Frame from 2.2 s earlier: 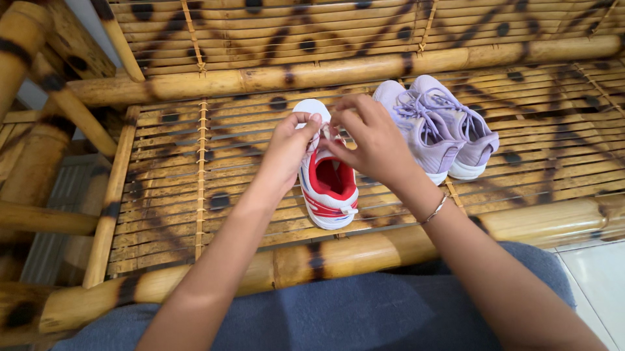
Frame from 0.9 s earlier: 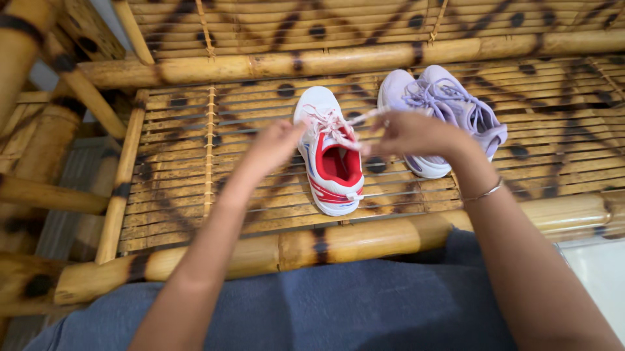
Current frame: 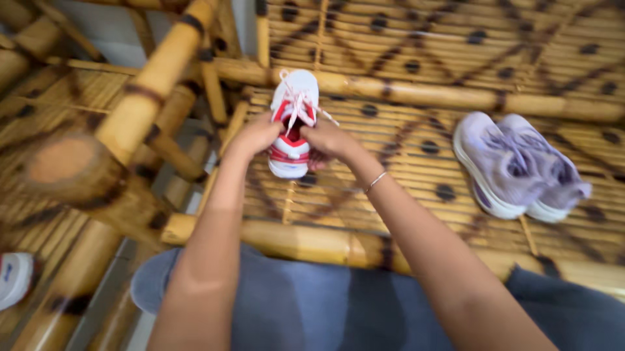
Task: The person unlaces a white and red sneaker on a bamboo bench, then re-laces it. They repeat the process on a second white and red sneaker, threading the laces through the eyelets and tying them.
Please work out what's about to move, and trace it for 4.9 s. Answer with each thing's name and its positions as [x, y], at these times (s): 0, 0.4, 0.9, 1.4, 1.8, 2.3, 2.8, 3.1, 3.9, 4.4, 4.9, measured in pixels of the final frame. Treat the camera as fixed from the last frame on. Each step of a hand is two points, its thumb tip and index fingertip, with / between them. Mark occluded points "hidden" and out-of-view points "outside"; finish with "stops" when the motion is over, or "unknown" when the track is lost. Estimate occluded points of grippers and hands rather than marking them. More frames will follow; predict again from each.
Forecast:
white and red sneaker: [293, 125] [277, 129] stops
white and red sneaker: [14, 279] [14, 279] [14, 279] outside outside [323, 99] [398, 110] [391, 122] [399, 141] [397, 151] [395, 150]
white and red patterned shoelace: hidden hidden outside outside outside outside outside outside outside [402, 151] [558, 39]
left hand: [282, 128]/[288, 125] [262, 131]/[269, 126] [149, 180]/[160, 179] outside outside [377, 189]/[377, 147] [439, 198]/[458, 158] [438, 216]/[460, 183] [392, 162]/[377, 148] [394, 162]/[393, 145] [404, 192]/[396, 166]
right hand: [303, 131]/[301, 143] [282, 132]/[289, 142] [179, 189]/[201, 190] outside outside [389, 173]/[402, 142] [461, 152]/[451, 140] [469, 154]/[462, 136] [386, 186]/[403, 171] [410, 170]/[403, 146] [564, 67]/[569, 56]

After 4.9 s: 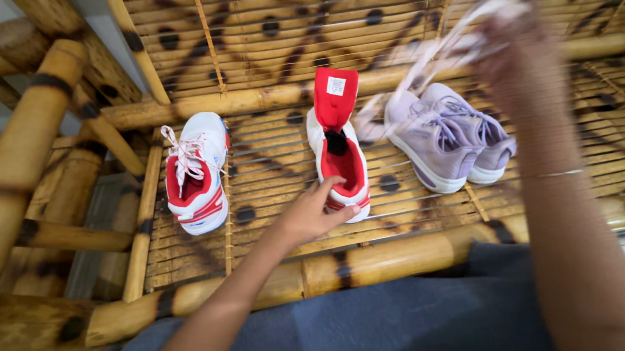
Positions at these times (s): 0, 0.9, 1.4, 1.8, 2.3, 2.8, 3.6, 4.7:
white and red sneaker: [338, 161] [347, 168] [350, 169] [351, 173] [353, 177] [353, 178] [352, 177] [332, 184]
white and red patterned shoelace: [435, 63] [439, 181] stops
left hand: [355, 210]/[342, 180] [343, 162]/[313, 121] [322, 147]/[335, 134] [332, 162]/[331, 127] [321, 162]/[317, 134] [330, 161]/[326, 141] [343, 172]/[331, 159] [319, 179]/[309, 165]
right hand: [475, 44]/[476, 32] [348, 159]/[352, 122] [367, 151]/[350, 131] [364, 156]/[347, 135] [359, 169]/[332, 141] [353, 174]/[345, 158] [361, 176]/[356, 151] [400, 113]/[400, 121]

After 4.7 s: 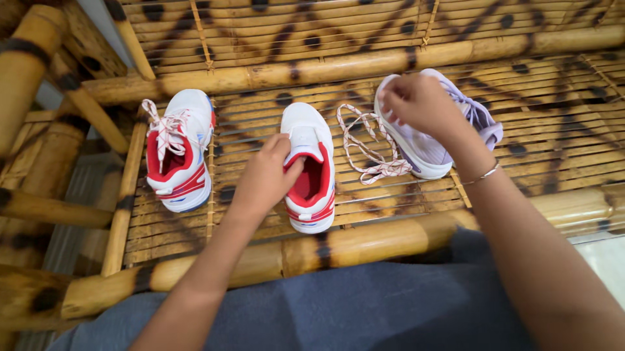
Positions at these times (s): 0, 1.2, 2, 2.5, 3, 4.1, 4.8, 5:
white and red sneaker: [309, 166] [307, 170] [287, 128] [292, 130] [302, 127] [298, 123] [298, 125] [305, 126]
white and red patterned shoelace: [371, 148] [371, 149] [337, 154] [341, 157] [346, 162] [331, 162] [330, 162] [336, 162]
left hand: [301, 163]/[291, 149] [291, 141]/[296, 133] [301, 127]/[250, 85] [308, 129]/[248, 83] [322, 129]/[254, 87] [311, 127]/[309, 114] [301, 121]/[297, 111] [303, 129]/[300, 118]
right hand: [383, 96]/[383, 105] [363, 99]/[364, 101] [330, 118]/[325, 119] [329, 116]/[330, 110] [336, 119]/[336, 113] [325, 116]/[326, 108] [313, 130]/[316, 108] [321, 136]/[315, 109]

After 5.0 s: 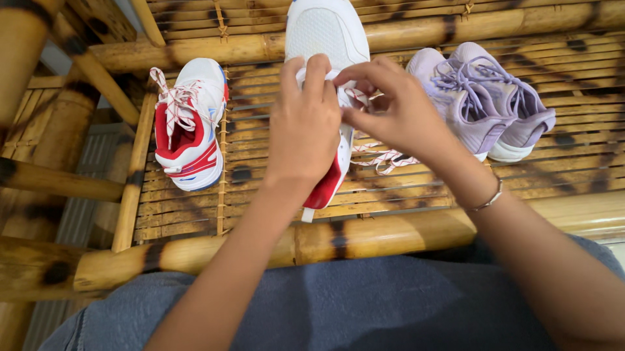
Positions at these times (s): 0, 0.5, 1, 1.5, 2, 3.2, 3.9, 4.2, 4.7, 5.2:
white and red sneaker: [328, 100] [334, 102] [337, 98] [323, 107] [325, 110] [316, 105] [332, 110] stops
white and red patterned shoelace: [379, 154] [377, 162] [383, 160] [382, 158] [385, 159] [379, 161] [377, 166] [375, 169] [410, 151] [415, 155]
left hand: [326, 104]/[323, 92] [333, 110]/[329, 96] [335, 102]/[334, 87] [316, 113]/[311, 105] [305, 113]/[298, 104] [324, 118]/[315, 108] [316, 120]/[298, 94] [317, 121]/[303, 93] [316, 115]/[306, 92] [316, 118]/[309, 95]
right hand: [346, 114]/[341, 81] [344, 119]/[338, 80] [351, 104]/[350, 76] [347, 98]/[341, 86] [345, 120]/[331, 101] [332, 112]/[325, 106] [339, 110]/[332, 97] [338, 110]/[340, 103] [325, 102]/[329, 96] [329, 105]/[333, 98]

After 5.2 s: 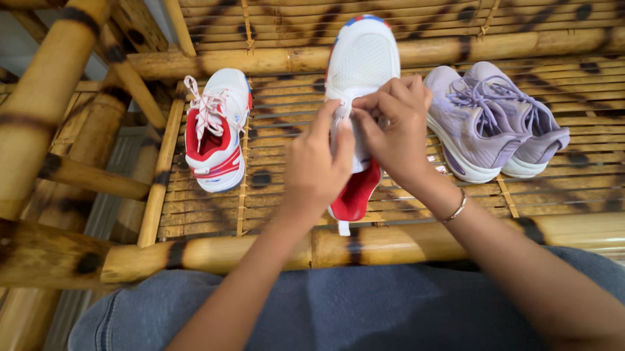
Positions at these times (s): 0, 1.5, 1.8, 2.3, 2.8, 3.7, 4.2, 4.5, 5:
white and red sneaker: [359, 117] [358, 121] [356, 117] [365, 117] [354, 122] [350, 123] [348, 121] [342, 124] [358, 123]
white and red patterned shoelace: [434, 164] [406, 173] [336, 99] [348, 93] [322, 101] [326, 109] [309, 146] [305, 152] [300, 102]
left hand: [340, 125]/[335, 104] [347, 108]/[344, 107] [316, 87]/[315, 88] [292, 89]/[285, 69] [306, 98]/[302, 100] [324, 107]/[324, 106] [326, 102]/[314, 100] [334, 107]/[317, 113] [273, 95]/[275, 104]
right hand: [353, 114]/[357, 107] [347, 131]/[342, 89] [344, 124]/[343, 91] [349, 118]/[351, 79] [339, 127]/[336, 89] [339, 126]/[335, 89] [333, 125]/[330, 86] [327, 131]/[322, 90] [343, 127]/[341, 86]

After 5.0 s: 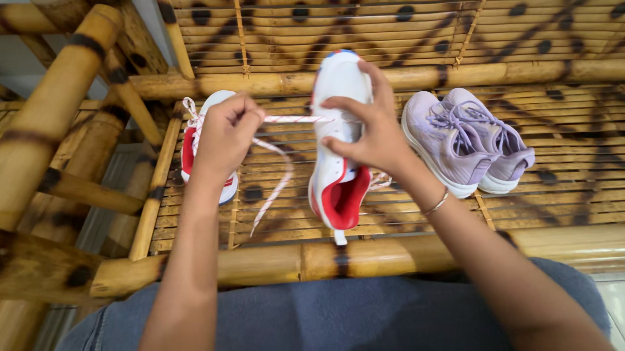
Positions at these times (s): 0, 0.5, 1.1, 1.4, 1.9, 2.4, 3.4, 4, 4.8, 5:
white and red sneaker: [341, 139] [324, 144] [322, 143] [323, 144] [327, 145] [327, 145] [333, 133] [331, 136] stops
white and red patterned shoelace: [288, 120] [337, 128] [330, 126] [329, 125] [335, 128] [329, 129] [335, 117] [329, 125] [331, 121] [326, 125]
left hand: [263, 114]/[265, 122] [311, 134]/[298, 139] [305, 130]/[293, 134] [305, 130]/[298, 131] [317, 138]/[306, 138] [305, 135]/[298, 135] [291, 115]/[298, 113] [295, 127]/[289, 134] [308, 128]/[296, 128] [299, 126]/[291, 131]
right hand: [328, 143]/[325, 107] [357, 96]/[357, 95] [352, 124]/[352, 117] [350, 129]/[355, 121] [355, 117]/[361, 135] [354, 128]/[351, 138] [360, 122]/[361, 125] [360, 128]/[360, 130] [357, 128]/[356, 126] [358, 128]/[355, 127]

